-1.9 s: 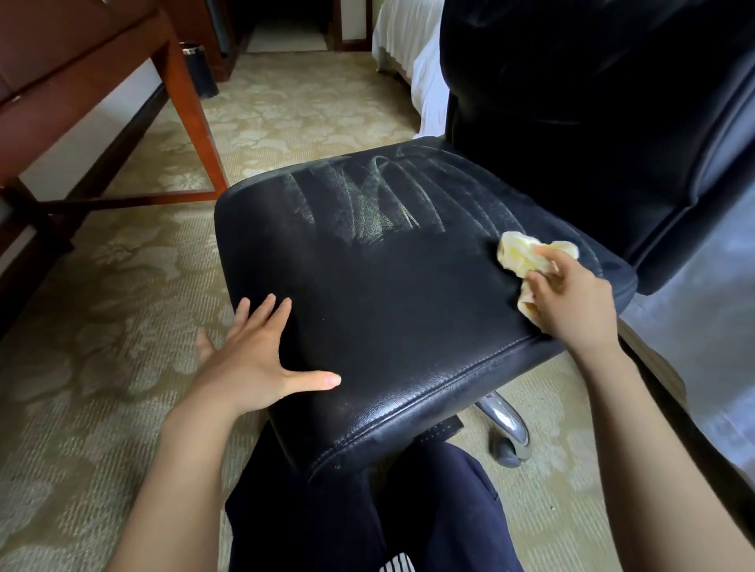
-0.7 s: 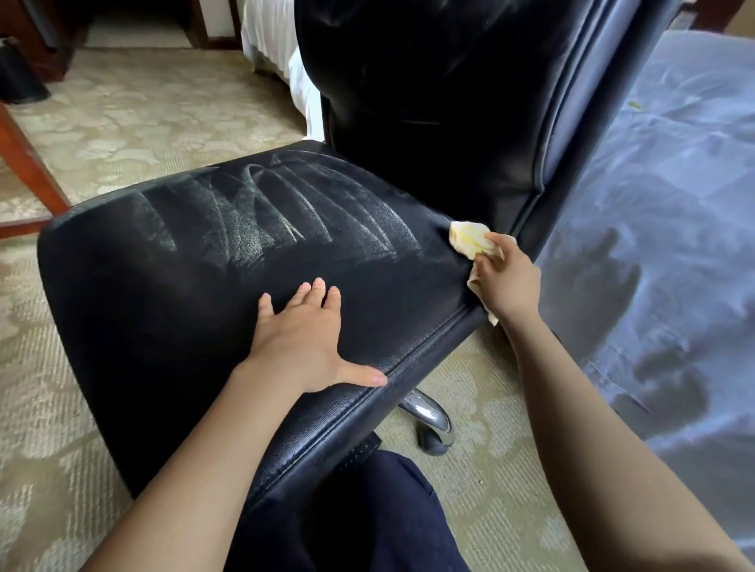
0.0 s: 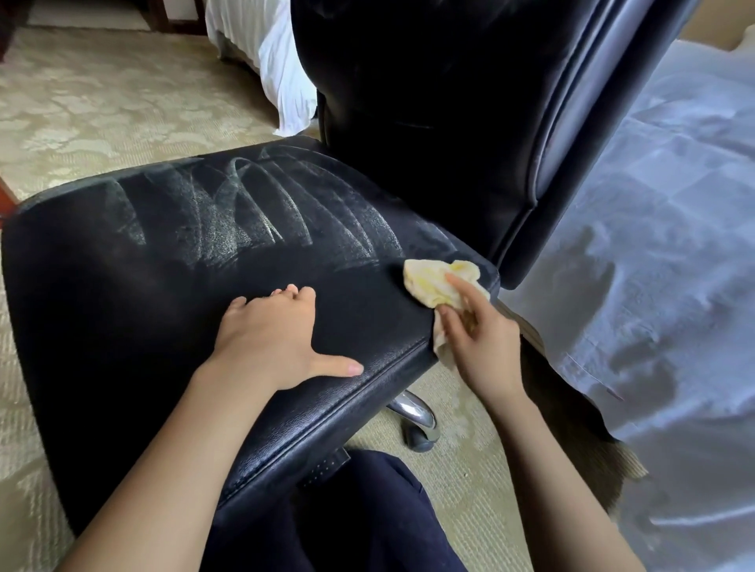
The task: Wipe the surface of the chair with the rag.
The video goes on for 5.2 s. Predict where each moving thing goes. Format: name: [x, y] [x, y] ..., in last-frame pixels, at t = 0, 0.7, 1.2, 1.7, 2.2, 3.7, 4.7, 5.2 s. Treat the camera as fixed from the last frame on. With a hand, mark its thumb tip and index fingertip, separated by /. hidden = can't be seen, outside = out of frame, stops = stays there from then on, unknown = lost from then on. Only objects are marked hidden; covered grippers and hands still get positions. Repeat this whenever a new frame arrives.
yellowish-white rag: [439, 288] [438, 262] [405, 270] [437, 226] [360, 305] [373, 282] [412, 211] [470, 261]
right hand: [442, 305]/[449, 272] [439, 278]/[440, 251] [415, 280]/[409, 253] [449, 237]/[447, 217] [364, 322]/[353, 284] [393, 292]/[389, 261] [428, 225]/[427, 209] [476, 277]/[482, 254]

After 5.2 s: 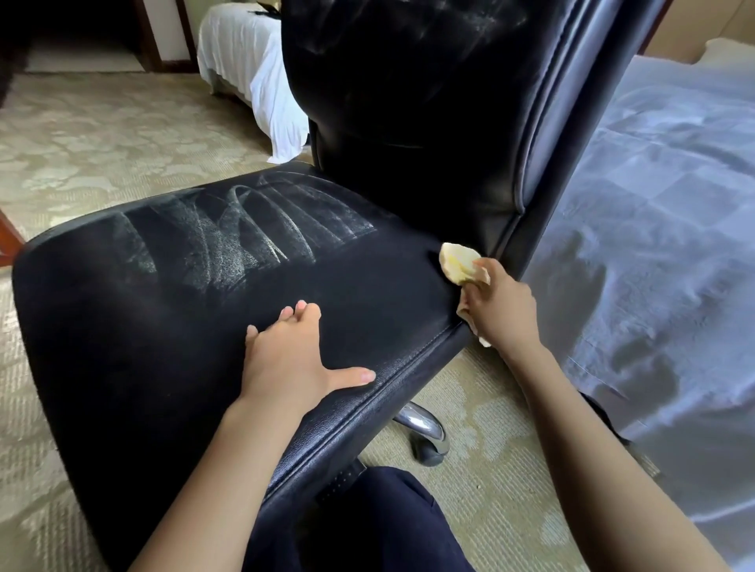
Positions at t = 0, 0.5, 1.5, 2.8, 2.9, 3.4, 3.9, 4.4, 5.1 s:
yellowish-white rag: [465, 269] [356, 309] [381, 284] [357, 245] [355, 247] [217, 415] outside [104, 448] outside
black leather swivel chair: [330, 254] [335, 249] [328, 253] [290, 253] [287, 256] [297, 256] [291, 253] [281, 265] [272, 263]
left hand: [376, 368]/[320, 307] [373, 368]/[315, 294] [228, 347]/[187, 296] [274, 444]/[246, 413] [249, 442]/[232, 403] [152, 456]/outside [136, 464]/outside [142, 469]/outside [130, 465]/outside
right hand: [472, 284]/[476, 262] [350, 322]/[340, 291] [391, 288]/[387, 270] [357, 259]/[365, 235] [350, 263]/[359, 235] [213, 446]/[199, 401] outside [119, 465]/[101, 434] outside

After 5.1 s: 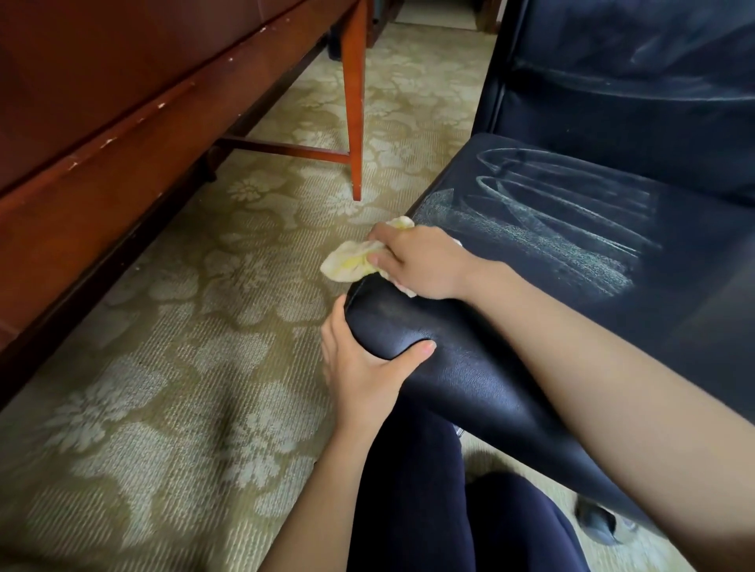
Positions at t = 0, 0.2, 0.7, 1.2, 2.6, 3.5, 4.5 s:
yellowish-white rag: [363, 256] [369, 287] [414, 258] [388, 242] [458, 282] [446, 233] [654, 263]
black leather swivel chair: [596, 248] [597, 243] [583, 242] [598, 242] [628, 242] [636, 245] [629, 240]
left hand: [434, 345]/[352, 292] [434, 342]/[370, 299] [435, 347]/[349, 295] [435, 347]/[348, 295] [386, 256]/[370, 238] [385, 254]/[370, 236] [396, 268]/[371, 236]
right hand: [372, 252]/[373, 241] [370, 299]/[357, 276] [426, 254]/[424, 241] [376, 261]/[378, 226] [455, 302]/[454, 259] [429, 241]/[443, 223] [650, 270]/[668, 262]

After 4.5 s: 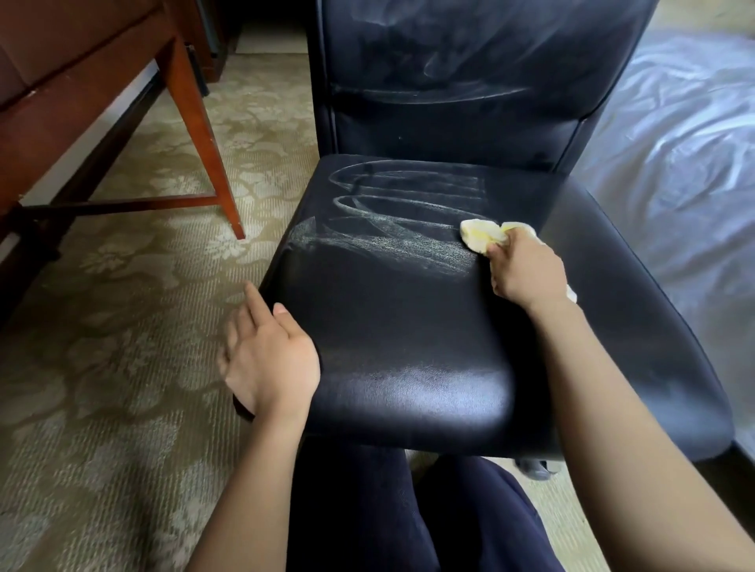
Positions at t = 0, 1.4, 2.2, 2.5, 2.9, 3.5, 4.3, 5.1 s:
yellowish-white rag: [495, 238] [328, 307] [417, 335] [548, 211] [447, 292] [438, 304] [397, 310] [288, 253]
left hand: [273, 309]/[239, 284] [334, 362]/[296, 349] [329, 361]/[287, 344] [331, 362]/[286, 344] [333, 361]/[290, 345] [333, 361]/[291, 345] [318, 339]/[276, 306] [332, 326]/[284, 300]
right hand: [493, 245]/[505, 234] [325, 318]/[314, 286] [442, 288]/[452, 299] [576, 161]/[578, 168] [399, 370]/[394, 363] [468, 274]/[477, 251] [402, 348]/[395, 302] [287, 261]/[277, 243]

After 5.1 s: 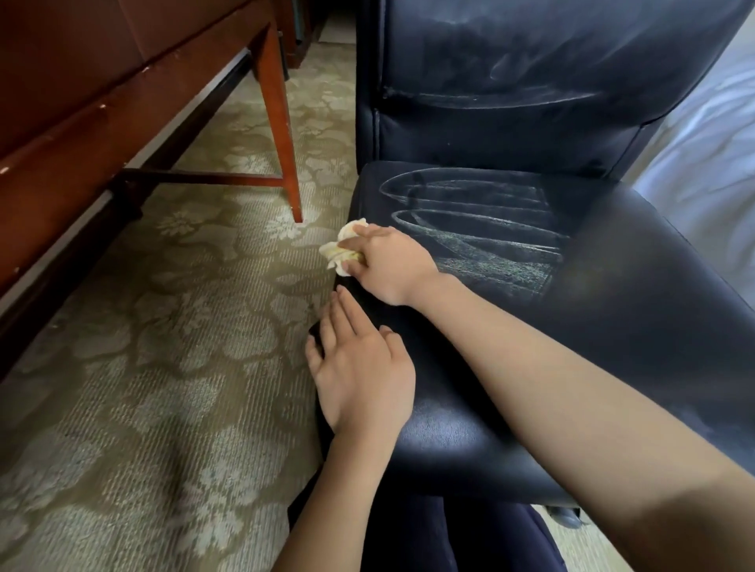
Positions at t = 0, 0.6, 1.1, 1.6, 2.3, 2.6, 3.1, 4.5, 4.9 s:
yellowish-white rag: [347, 248] [420, 316] [397, 267] [379, 237] [459, 332] [429, 266] [413, 224] [526, 216] [540, 282]
black leather swivel chair: [519, 242] [519, 242] [519, 242] [519, 242] [539, 242] [537, 236] [530, 235] stops
left hand: [383, 330]/[338, 294] [378, 319]/[340, 279] [382, 315]/[344, 279] [374, 308]/[340, 272] [395, 266]/[373, 231] [383, 266]/[364, 233] [379, 265]/[363, 234] [378, 261]/[365, 242] [425, 226]/[409, 186]
right hand: [346, 255]/[338, 236] [429, 342]/[411, 304] [403, 274]/[388, 249] [387, 249]/[378, 233] [479, 338]/[449, 329] [444, 263]/[414, 250] [427, 231]/[405, 215] [543, 226]/[526, 218] [572, 291]/[527, 283]

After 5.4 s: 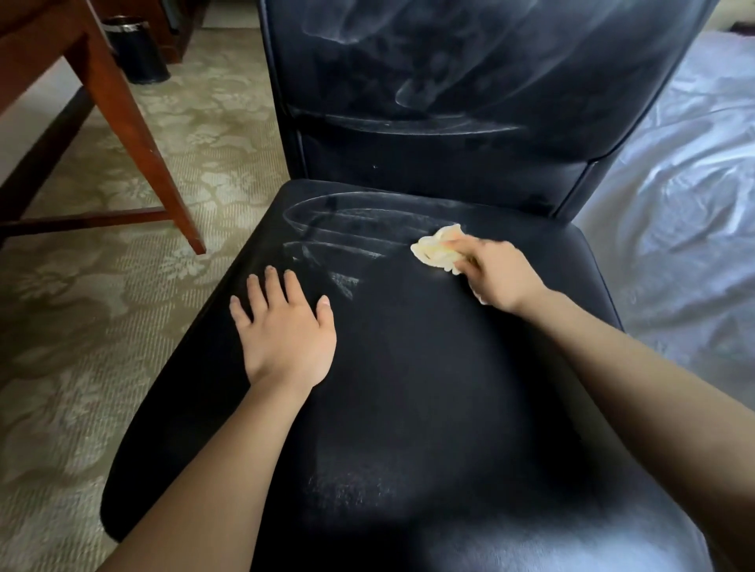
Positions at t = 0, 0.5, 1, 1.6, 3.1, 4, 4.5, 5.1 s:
yellowish-white rag: [441, 250] [420, 267] [365, 314] [286, 235] [329, 232] [448, 221] [379, 188] [261, 212]
left hand: [318, 295]/[281, 265] [311, 294]/[283, 264] [311, 295]/[284, 262] [295, 299]/[261, 262] [308, 302]/[279, 262] [311, 313]/[280, 290] [311, 316]/[282, 298] [308, 311]/[279, 293]
right hand: [461, 256]/[438, 243] [448, 280]/[420, 262] [374, 324]/[353, 305] [298, 250]/[284, 235] [342, 244]/[320, 225] [454, 226]/[445, 218] [386, 191]/[382, 191] [266, 222]/[254, 218]

